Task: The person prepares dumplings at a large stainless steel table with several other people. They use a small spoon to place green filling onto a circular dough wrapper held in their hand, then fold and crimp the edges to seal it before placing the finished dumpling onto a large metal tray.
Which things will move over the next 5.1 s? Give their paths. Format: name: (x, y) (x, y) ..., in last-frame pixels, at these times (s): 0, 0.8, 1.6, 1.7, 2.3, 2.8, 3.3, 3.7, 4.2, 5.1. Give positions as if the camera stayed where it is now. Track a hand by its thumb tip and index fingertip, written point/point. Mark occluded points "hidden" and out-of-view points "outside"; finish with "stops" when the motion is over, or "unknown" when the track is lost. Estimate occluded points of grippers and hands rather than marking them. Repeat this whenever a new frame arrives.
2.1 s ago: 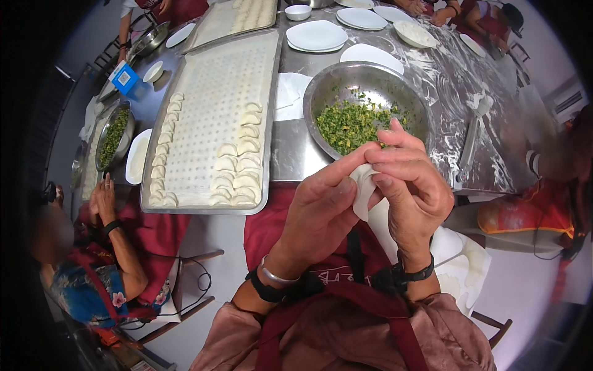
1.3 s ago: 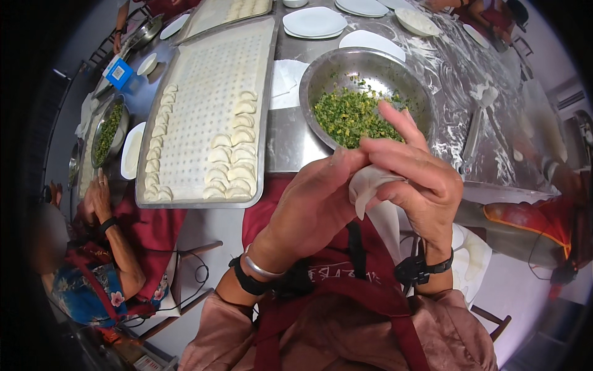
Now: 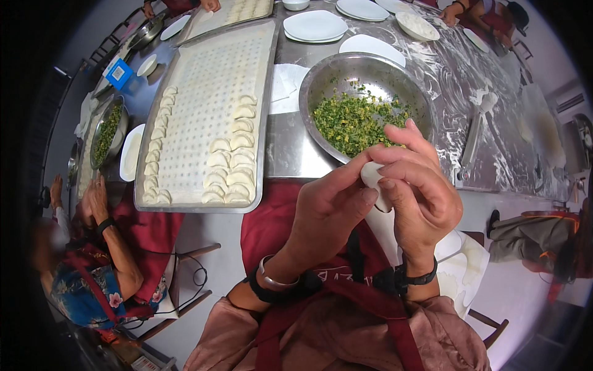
crescent-shaped white dumpling: (374, 181) (369, 184) (368, 195) (376, 189) (365, 195) (371, 181) (364, 169) (262, 126) (304, 124) (357, 159)
left hand: (374, 194)/(375, 151) (366, 192)/(372, 158) (370, 203)/(377, 171) (373, 201)/(377, 167) (378, 211)/(371, 165) (375, 191)/(388, 155) (371, 195)/(377, 142) (266, 138)/(277, 108) (294, 138)/(298, 83) (346, 172)/(361, 146)
right hand: (383, 175)/(382, 168) (374, 180)/(376, 172) (364, 197)/(366, 175) (359, 197)/(364, 172) (368, 205)/(371, 163) (362, 193)/(369, 140) (424, 174)/(418, 114) (457, 156)/(450, 149) (427, 153)/(431, 133) (370, 162)/(366, 148)

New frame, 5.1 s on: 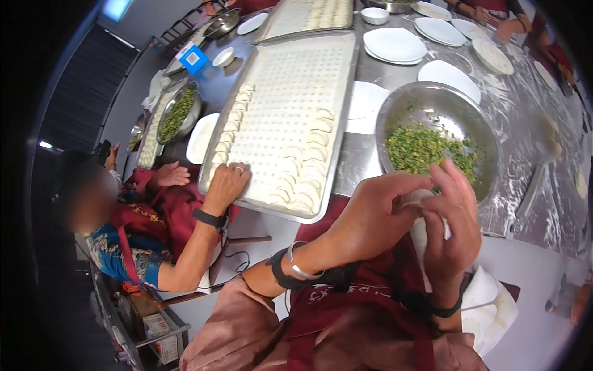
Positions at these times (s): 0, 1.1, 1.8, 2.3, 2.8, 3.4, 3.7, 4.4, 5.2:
crescent-shaped white dumpling: (419, 200) (294, 141) stops
left hand: (407, 210)/(425, 187) (293, 144)/(301, 135) (298, 130)/(304, 121) (379, 181)/(379, 181) (381, 184)/(381, 183) (388, 191)/(387, 188) (389, 190)/(387, 189) (377, 185)/(378, 186) (378, 185)/(377, 187)
right hand: (429, 207)/(429, 193) (484, 203)/(487, 193) (481, 202)/(484, 193) (482, 204)/(484, 193) (480, 207)/(485, 194) (485, 206)/(489, 198) (485, 204)/(490, 195) (477, 204)/(482, 193) (479, 209)/(483, 194)

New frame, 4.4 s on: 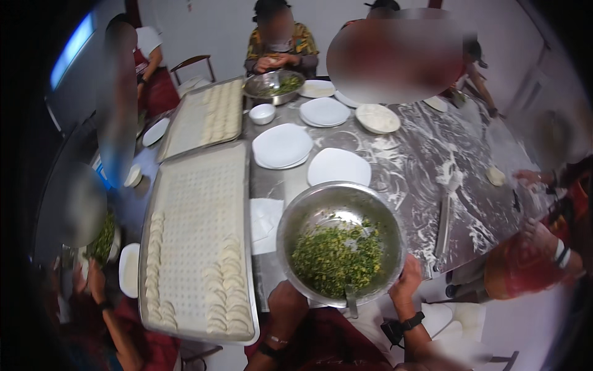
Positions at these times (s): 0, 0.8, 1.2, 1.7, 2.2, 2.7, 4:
round dough wrapper: hidden hidden hidden hidden hidden (188, 206) (174, 221)
left hand: (300, 288)/(300, 289) (300, 288)/(300, 290) (303, 289)/(302, 285) (304, 287)/(303, 284) (304, 289)/(301, 289) (310, 288)/(308, 289) (181, 236)/(180, 231)
right hand: (398, 266)/(399, 255) (402, 269)/(401, 257) (402, 269)/(401, 256) (402, 269)/(401, 257) (401, 269)/(401, 258) (409, 264)/(410, 256) (414, 263)/(410, 256)

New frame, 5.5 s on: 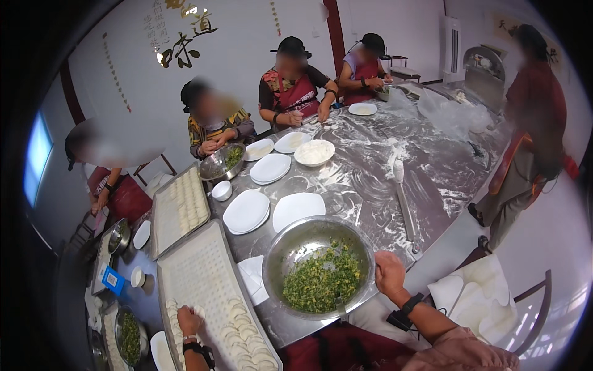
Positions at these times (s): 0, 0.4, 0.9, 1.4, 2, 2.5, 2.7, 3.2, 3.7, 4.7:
round dough wrapper: (196, 313) (204, 318) (224, 329) (307, 345) (313, 319) (317, 314) (306, 318) (243, 354) hidden (316, 278)
flat metal filling spoon: (341, 309) (341, 309) (344, 307) (349, 274) (336, 261) (330, 264) (323, 266) (328, 258) (337, 257) (339, 255)
left hand: (194, 313)/(192, 313) (197, 314)/(192, 316) (226, 330)/(221, 323) (302, 343)/(301, 333) (307, 319)/(312, 307) (312, 315)/(316, 304) (300, 319)/(306, 308) (229, 362)/(229, 347) unknown
right hand: (379, 268)/(374, 258) (387, 260)/(384, 253) (355, 310)/(344, 300) (360, 265)/(358, 262) (335, 251)/(335, 252) (339, 249)/(336, 250) (336, 250)/(333, 250) (338, 244)/(338, 248) (347, 242)/(345, 245) (360, 241)/(353, 243)

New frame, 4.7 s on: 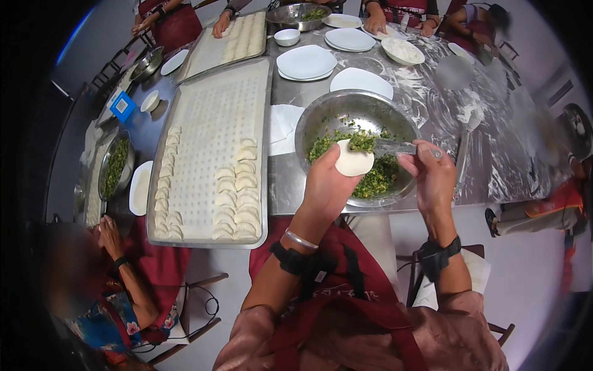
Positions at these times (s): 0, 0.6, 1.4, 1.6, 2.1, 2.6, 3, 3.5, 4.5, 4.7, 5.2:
round dough wrapper: (353, 158) (345, 167) (343, 183) (335, 188) (308, 177) (325, 168) (323, 161) (328, 176) (348, 193) (353, 199) (362, 192)
flat metal filling spoon: (394, 147) (377, 164) (380, 176) (379, 171) (371, 150) (376, 144) (338, 172) (361, 177) hidden hidden hidden
left hand: (336, 144)/(356, 136) (320, 150)/(349, 144) (316, 165)/(348, 164) (309, 171)/(341, 172) (281, 166)/(306, 160) (304, 156)/(325, 148) (302, 145)/(324, 134) (302, 159)/(334, 154) (327, 178)/(349, 170) (363, 210)/(366, 184) (365, 198)/(367, 176)
right hand: (421, 147)/(412, 145) (420, 163)/(412, 157) (405, 164)/(397, 162) (405, 159)/(397, 157) (382, 140)/(377, 141) (411, 140)/(403, 138) (357, 202)/(355, 189) (409, 172)/(398, 168) (365, 219)/(365, 204) (366, 211)/(370, 202) (367, 189)/(373, 169)

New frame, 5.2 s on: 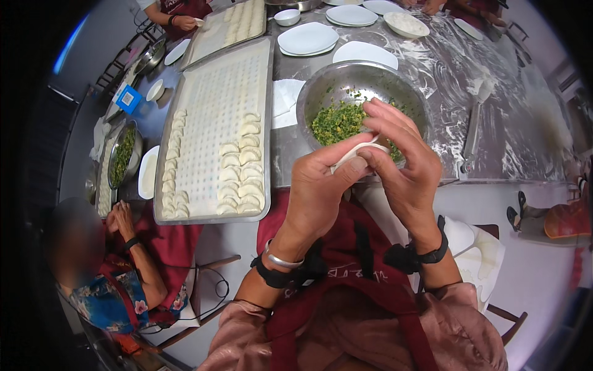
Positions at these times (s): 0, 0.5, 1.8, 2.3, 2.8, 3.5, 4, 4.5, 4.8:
round dough wrapper: (360, 154) (357, 142) (357, 164) (358, 168) (356, 171) (353, 162) (356, 167) (361, 174) (358, 174)
left hand: (363, 160)/(367, 139) (351, 152)/(347, 126) (361, 173)/(360, 147) (356, 177)/(357, 147) (348, 178)/(359, 143) (360, 175)/(354, 136) (355, 181)/(354, 141) (358, 184)/(358, 136) (363, 182)/(360, 131)
right hand: (365, 150)/(369, 128) (366, 155)/(375, 134) (367, 164)/(373, 155) (366, 174)/(367, 151) (365, 174)/(366, 161) (363, 163)/(365, 148) (361, 168)/(360, 148) (360, 172)/(358, 154) (360, 178)/(356, 170)

